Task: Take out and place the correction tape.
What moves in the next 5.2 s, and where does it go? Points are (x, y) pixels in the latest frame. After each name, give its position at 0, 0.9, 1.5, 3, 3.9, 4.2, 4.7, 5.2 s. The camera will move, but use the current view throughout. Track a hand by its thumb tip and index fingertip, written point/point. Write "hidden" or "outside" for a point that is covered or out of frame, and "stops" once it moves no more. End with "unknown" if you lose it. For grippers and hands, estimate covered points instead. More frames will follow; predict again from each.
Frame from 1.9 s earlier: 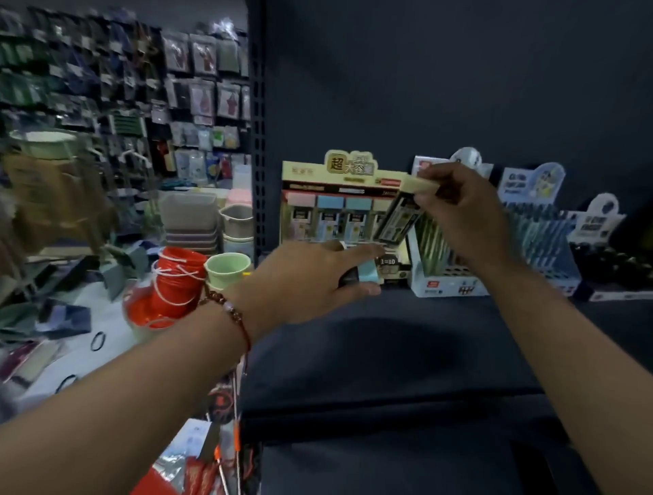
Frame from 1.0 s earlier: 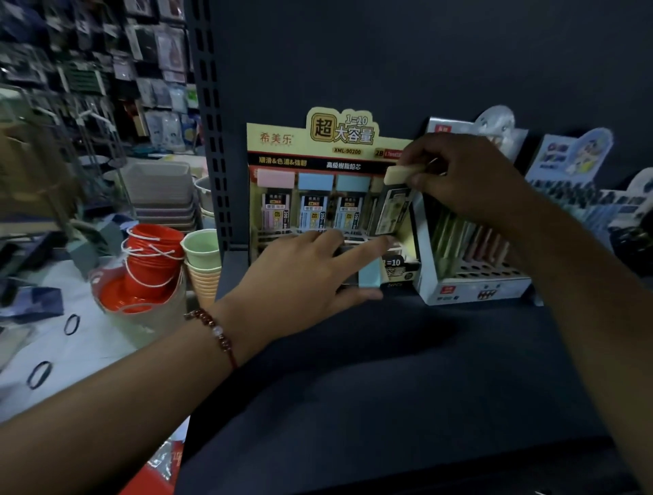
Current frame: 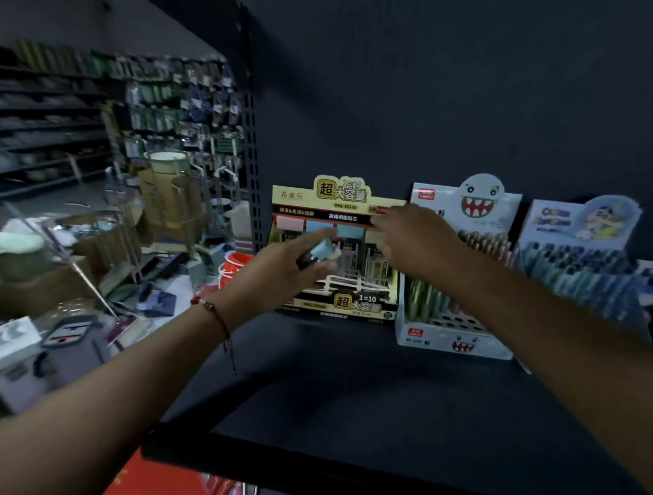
yellow-capped pencil lead case: (377, 260) (367, 262) (359, 263) hidden hidden hidden hidden hidden
yellow-capped pencil lead case: hidden (338, 276) (372, 235) (370, 251) (367, 266) stops
teal-capped pencil lead case: (320, 252) (288, 253) (318, 276) (324, 297) (293, 254) (299, 271) (255, 241) (306, 234)
teal-capped pencil lead case: (313, 252) (304, 255) (346, 308) (352, 319) (303, 261) (299, 260) (292, 257) (339, 289)
left hand: (334, 259)/(338, 224) (326, 243)/(347, 263) (362, 309)/(367, 282) (369, 326)/(375, 290) (311, 231)/(337, 246) (312, 240)/(347, 262) (290, 252)/(315, 256) (341, 298)/(341, 266)
right hand: (383, 239)/(377, 228) (336, 263)/(344, 233) (384, 226)/(389, 208) (381, 232)/(379, 217) (344, 274)/(348, 222) (326, 271)/(333, 233) (338, 231)/(340, 211) (359, 217)/(359, 200)

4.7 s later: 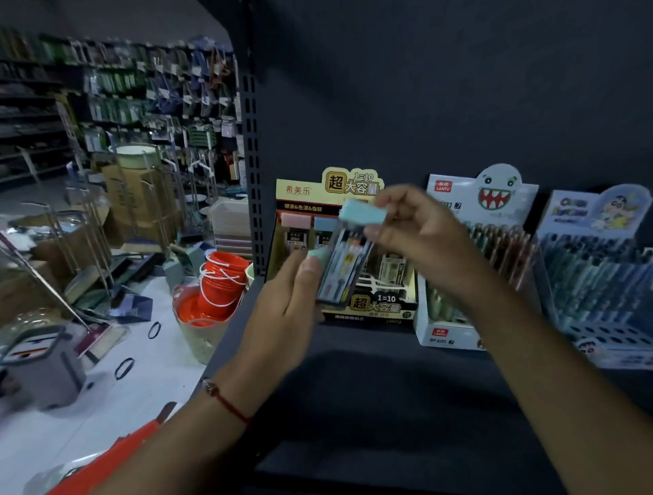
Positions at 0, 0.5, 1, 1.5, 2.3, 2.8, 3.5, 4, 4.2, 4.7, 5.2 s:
teal-capped pencil lead case: (348, 252) (362, 235) (359, 244) (356, 247) (369, 229) (369, 229) (369, 229) hidden hidden hidden hidden
teal-capped pencil lead case: (316, 259) (364, 292) (363, 315) (364, 317) (360, 299) (321, 292) (381, 219) (359, 250) stops
left hand: (317, 254)/(339, 257) (370, 302)/(362, 266) (374, 325)/(375, 291) (377, 325)/(377, 292) (370, 304)/(369, 273) (308, 253)/(330, 277) (372, 337)/(387, 315) (375, 348)/(391, 316) (373, 347)/(389, 322) (377, 353)/(394, 334) outside
right hand: (366, 229)/(370, 207) (380, 211)/(380, 194) (378, 223)/(376, 209) (374, 229)/(368, 215) (378, 231)/(372, 200) (334, 242)/(322, 239) (400, 202)/(401, 182) (370, 232)/(361, 215) (369, 237)/(359, 223) (374, 248)/(374, 217) outside

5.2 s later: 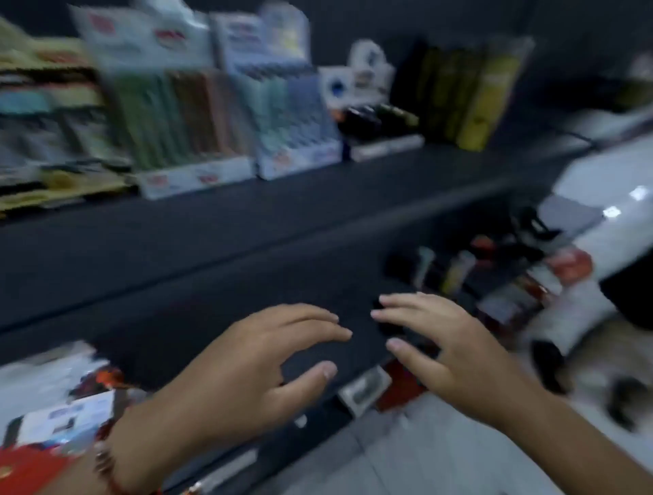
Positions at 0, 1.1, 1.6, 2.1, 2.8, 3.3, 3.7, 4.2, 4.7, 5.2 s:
left hand: (339, 370)/(359, 333) outside outside outside outside outside outside outside outside outside
right hand: (381, 342)/(362, 315) outside outside outside outside outside outside outside outside outside

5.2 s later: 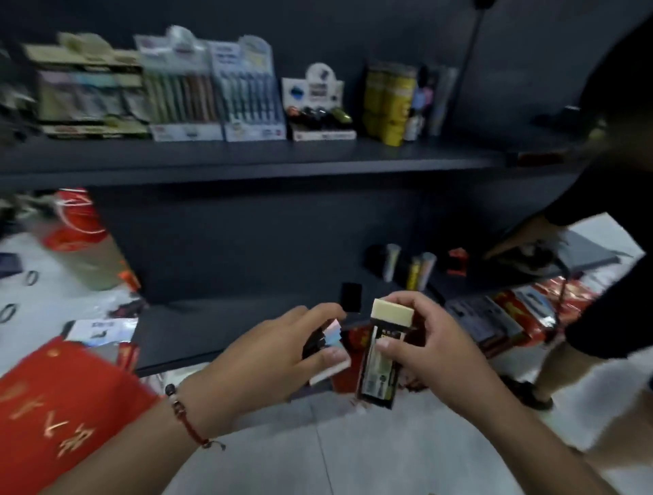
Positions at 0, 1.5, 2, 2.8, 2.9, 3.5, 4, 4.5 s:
yellow-capped pencil lead case: (385, 352) (112, 68) (108, 79) (119, 86) (120, 86) (96, 67) hidden hidden
teal-capped pencil lead case: (331, 346) hidden hidden hidden hidden (22, 49) (36, 24) (31, 48)
blue-capped pencil lead case: (325, 340) hidden (77, 87) (64, 74) (63, 73) (35, 60) (39, 61) (62, 94)
pink-capped pencil lead case: (320, 339) (109, 115) (97, 111) (85, 100) (85, 99) (53, 88) (67, 93) (86, 119)
left hand: (348, 349)/(350, 314) (112, 111)/(117, 99) (99, 104)/(102, 90) (90, 95)/(92, 77) (90, 95)/(89, 77) (62, 75)/(68, 67) (61, 77)/(74, 74) (82, 111)/(85, 96)
right hand: (378, 341)/(380, 309) (118, 62)/(109, 50) (119, 72)/(106, 59) (133, 88)/(131, 75) (133, 90)/(132, 75) (71, 96)/(60, 57) (105, 51)/(97, 29) (91, 76)/(75, 60)

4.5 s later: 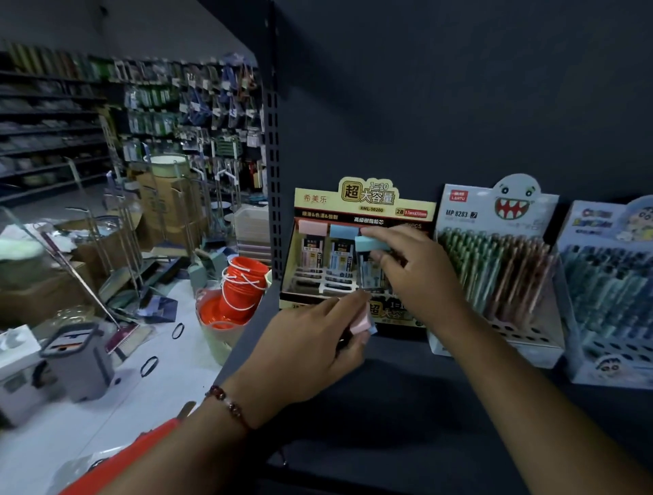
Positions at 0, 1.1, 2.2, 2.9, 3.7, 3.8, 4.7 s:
blue-capped pencil lead case: (368, 327) (346, 293) (338, 239) (344, 244) (342, 253) (340, 261) (340, 261)
pink-capped pencil lead case: (356, 324) (331, 296) (294, 260) (304, 269) (312, 273) (311, 274) (318, 236)
left hand: (368, 330)/(369, 290) (342, 294)/(345, 265) (301, 262)/(289, 229) (312, 271)/(301, 239) (318, 274)/(311, 244) (316, 272)/(311, 244) (327, 345)/(323, 297)
right hand: (376, 249)/(362, 225) (372, 255)/(371, 208) (340, 221)/(334, 200) (348, 225)/(346, 208) (353, 238)/(352, 217) (353, 238)/(352, 210) (330, 218)/(322, 198)

